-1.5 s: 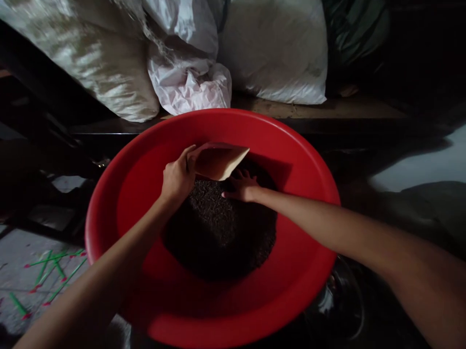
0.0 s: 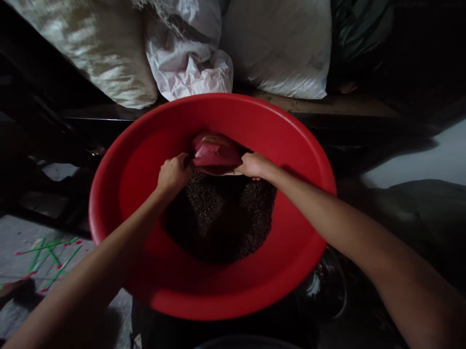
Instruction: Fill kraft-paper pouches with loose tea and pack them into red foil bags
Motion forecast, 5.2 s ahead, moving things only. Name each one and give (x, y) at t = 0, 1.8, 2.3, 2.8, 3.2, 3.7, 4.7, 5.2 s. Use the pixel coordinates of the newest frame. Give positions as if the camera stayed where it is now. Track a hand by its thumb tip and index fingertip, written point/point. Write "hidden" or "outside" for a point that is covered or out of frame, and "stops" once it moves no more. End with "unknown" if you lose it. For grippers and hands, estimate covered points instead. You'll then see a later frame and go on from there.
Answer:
red kraft-lined pouch with gold label: (216, 155) (204, 144) (201, 148) (209, 148) (197, 147) (196, 149) (217, 154) (206, 139)
left hand: (189, 165)/(193, 155) (178, 141)/(180, 161) (182, 145)/(181, 167) (184, 141)/(185, 158) (216, 188)/(204, 162) (212, 195)/(213, 176) (216, 173)/(227, 153) unknown
right hand: (236, 169)/(242, 170) (262, 149)/(259, 152) (214, 170)/(206, 163) (229, 150)/(227, 146) (230, 140)/(221, 133) (227, 144)/(219, 136) (227, 149)/(213, 146) (225, 156)/(209, 147)

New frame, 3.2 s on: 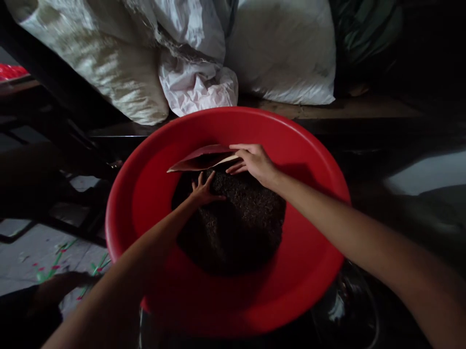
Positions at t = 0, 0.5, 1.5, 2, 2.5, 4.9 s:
red kraft-lined pouch with gold label: (204, 158) (203, 160) (223, 164) (212, 150) (218, 157) (219, 171)
left hand: (223, 197)/(212, 172) (220, 204)/(220, 185) (222, 183)/(233, 163) unknown
right hand: (235, 151)/(227, 144) (232, 155)/(225, 146) (233, 160)/(219, 157) (231, 166)/(215, 158) (231, 160)/(225, 142) (231, 212)/(223, 211)

